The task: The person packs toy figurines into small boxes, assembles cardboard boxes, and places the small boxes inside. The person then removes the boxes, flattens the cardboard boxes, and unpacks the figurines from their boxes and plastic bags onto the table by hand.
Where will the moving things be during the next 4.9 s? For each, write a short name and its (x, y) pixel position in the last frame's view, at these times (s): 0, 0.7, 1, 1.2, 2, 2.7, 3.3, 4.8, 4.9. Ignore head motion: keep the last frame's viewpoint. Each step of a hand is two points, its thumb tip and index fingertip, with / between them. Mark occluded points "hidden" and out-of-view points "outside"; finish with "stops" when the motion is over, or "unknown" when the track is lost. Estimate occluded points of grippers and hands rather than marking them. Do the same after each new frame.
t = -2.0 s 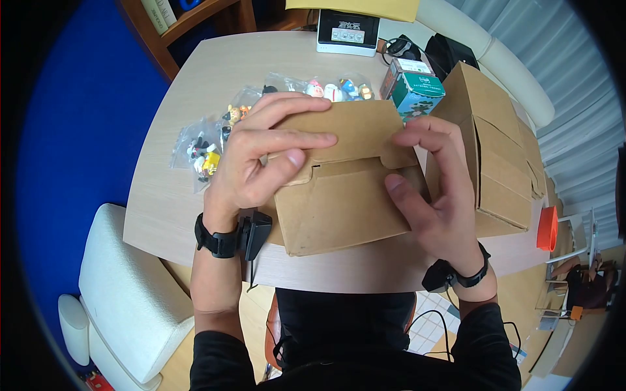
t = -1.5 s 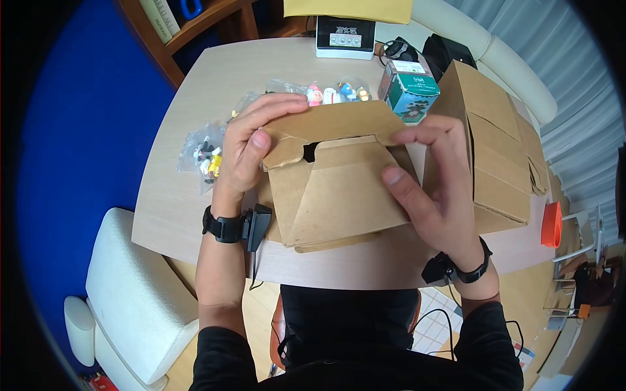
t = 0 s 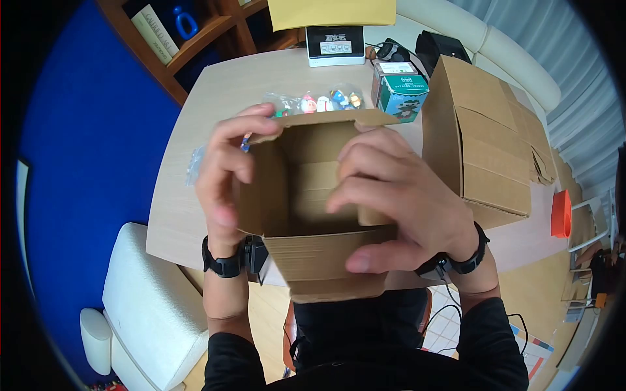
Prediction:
brown cardboard box: (321, 195) (339, 204) (337, 211) (342, 217) (315, 199) (320, 196) (304, 210) (312, 185) (321, 192)
left hand: (216, 215)/(252, 176) (265, 170)/(287, 161) (327, 171)/(308, 173) (333, 174)/(318, 164) (279, 156)/(300, 131) (253, 145)/(270, 124) (160, 238)/(203, 196) (249, 135)/(260, 139) (256, 134)/(269, 141)
right hand: (354, 266)/(344, 211) (386, 255)/(371, 191) (385, 253)/(387, 229) (383, 241)/(377, 219) (353, 198)/(343, 182) (362, 185)/(368, 124) (419, 333)/(380, 242) (373, 247)/(370, 234) (371, 270)/(365, 258)

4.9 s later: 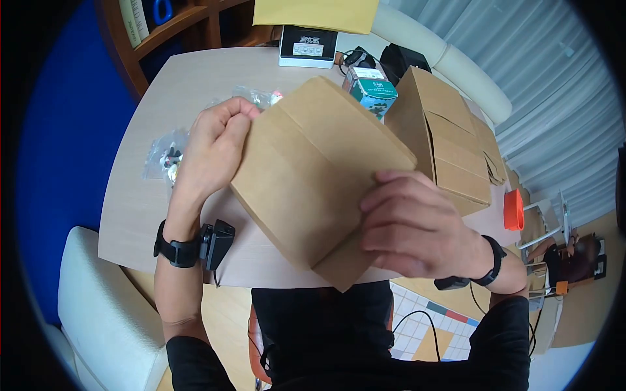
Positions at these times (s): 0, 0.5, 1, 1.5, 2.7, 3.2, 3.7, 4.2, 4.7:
brown cardboard box: (318, 176) (289, 186) (284, 206) (291, 205) (277, 203) (276, 211) (291, 210) (286, 201) (299, 191)
green toy box: (375, 96) (375, 96) (366, 97) (369, 106) (294, 198) (292, 200) (291, 212) hidden hidden
orange and gray toy box: (361, 76) (361, 76) (361, 76) (361, 76) (362, 89) (357, 69) (329, 191) (306, 194) (310, 206)
left hand: (244, 117)/(254, 127) (173, 108)/(197, 123) (171, 96)/(200, 135) (183, 93)/(208, 135) (186, 96)/(215, 137) (187, 96)/(215, 137) (189, 95)/(217, 136) (179, 86)/(206, 126) (223, 104)/(221, 113)
right hand: (373, 249)/(371, 236) (411, 196)/(399, 151) (384, 105)/(374, 76) (384, 110)/(378, 84) (364, 93)/(345, 61) (348, 58)/(343, 44) (328, 114)/(304, 90) (447, 326)/(457, 309) (440, 383)/(454, 387)

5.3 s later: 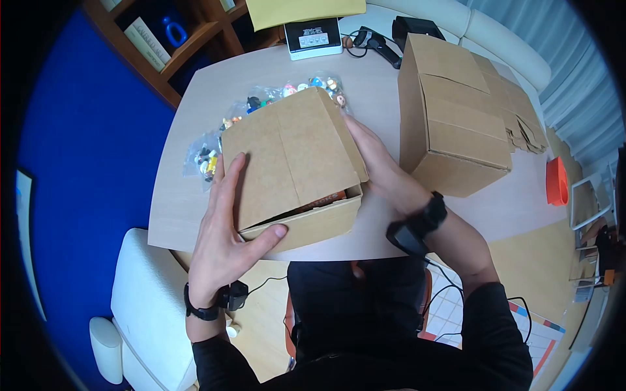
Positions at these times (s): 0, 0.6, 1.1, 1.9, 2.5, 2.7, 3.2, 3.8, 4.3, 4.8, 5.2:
brown cardboard box: (293, 166) (285, 170) (288, 171) (298, 168) (294, 172) (296, 168) (298, 158) (471, 48) (469, 46) (436, 31) (436, 31)
orange and gray toy box: (328, 199) (311, 175) (311, 177) hidden hidden hidden hidden hidden hidden hidden hidden
left hand: (282, 231)/(241, 156) (199, 155)/(215, 147) (220, 188)/(214, 169) (226, 198)/(228, 160) (231, 184)/(215, 145) (245, 180)/(211, 145) (244, 192)/(252, 164) (439, 15)/(428, 6) (438, 73)/(415, 57) (433, 79)/(395, 54) (344, 108)/(343, 97)
right hand: (345, 110)/(323, 116) (343, 124)/(328, 104) (344, 130)/(330, 136) (351, 142)/(336, 116) (328, 196)/(331, 160) (327, 209)/(326, 171) (348, 212)/(373, 119) (499, 68)/(506, 42) (508, 91)/(483, 82) (485, 71)/(461, 70) (556, 97)/(540, 77)

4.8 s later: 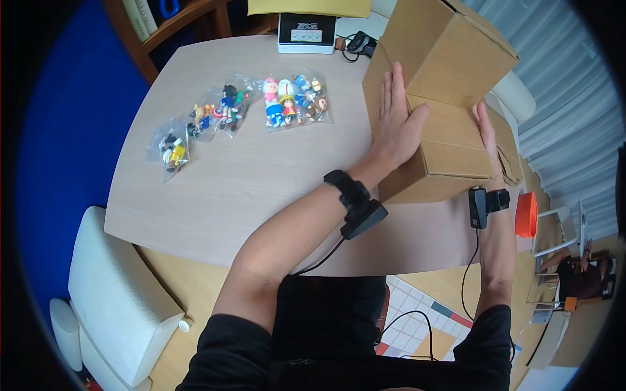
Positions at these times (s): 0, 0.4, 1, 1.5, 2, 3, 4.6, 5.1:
brown cardboard box: (435, 156) (435, 156) (435, 156) (435, 156) (435, 156) (435, 156) (428, 153) (343, 149)
left hand: (428, 101)/(392, 68) (328, 116)/(327, 103) (206, 163)/(199, 139) (241, 305)/(249, 303) (243, 287)/(249, 289) (213, 253)/(217, 251) unknown
right hand: (481, 103)/(455, 97) (548, 143)/(536, 120) (368, 387)/(356, 390) (382, 312)/(375, 304) (381, 293)/(375, 291) (349, 293)/(348, 289) (480, 156)/(479, 147) (395, 161)/(402, 138)

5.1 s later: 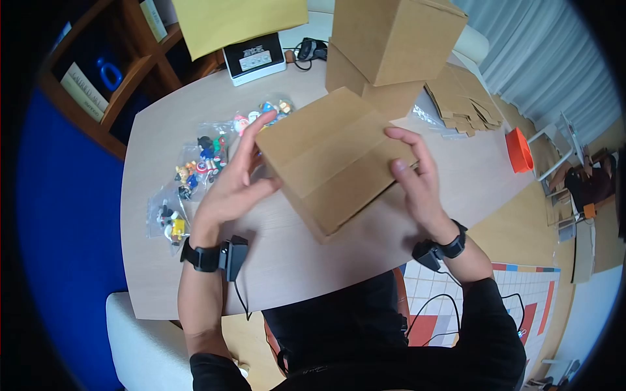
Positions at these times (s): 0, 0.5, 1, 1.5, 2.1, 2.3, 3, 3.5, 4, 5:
brown cardboard box: (335, 161) (270, 172) (273, 178) (275, 185) (268, 186) (255, 187) (274, 184) (275, 185) (268, 203) (227, 171)
blue toy box: hidden hidden (290, 218) (274, 194) (274, 194) (274, 194) (270, 191) (264, 194) (240, 155) (347, 109)
silver foil toy pouch: hidden hidden hidden hidden hidden hidden hidden hidden (178, 98) (342, 56)
left hand: (282, 182)/(272, 114) (193, 165)/(210, 128) (222, 143)/(228, 134) (218, 112)/(219, 136) (186, 130)/(219, 159) (124, 124)/(186, 165) (207, 157)/(197, 145) (208, 157)/(201, 145) (191, 144)/(193, 155) (156, 147)/(169, 153)
right hand: (392, 160)/(389, 135) (300, 126)/(298, 119) (309, 121)/(289, 121) (311, 199)/(289, 172) (337, 154)/(337, 140) (334, 157)/(316, 131) (244, 196)/(280, 170) (227, 200)/(248, 196) (212, 177)/(218, 123) (332, 119)/(368, 61)

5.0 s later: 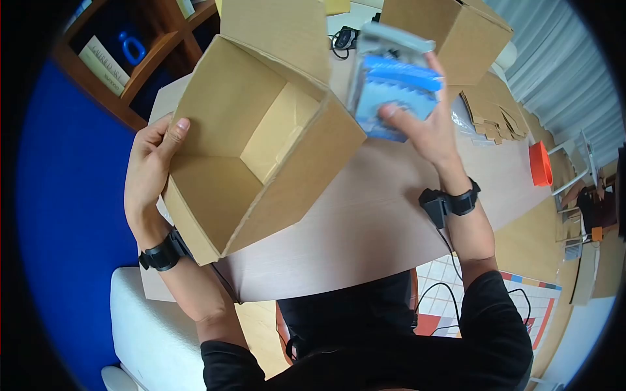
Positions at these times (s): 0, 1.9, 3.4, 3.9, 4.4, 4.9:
brown cardboard box: (259, 152) hidden (278, 100) (324, 104) (292, 99) (284, 99)
blue toy box: (396, 101) (381, 224) stops
silver foil toy pouch: (394, 47) (362, 126) (414, 109) hidden hidden hidden
right hand: (384, 109)/(420, 55) (374, 110)/(371, 98) (416, 181)/(393, 204) (410, 134)/(406, 59) (486, 71)/(407, 40) (374, 73)/(366, 62)

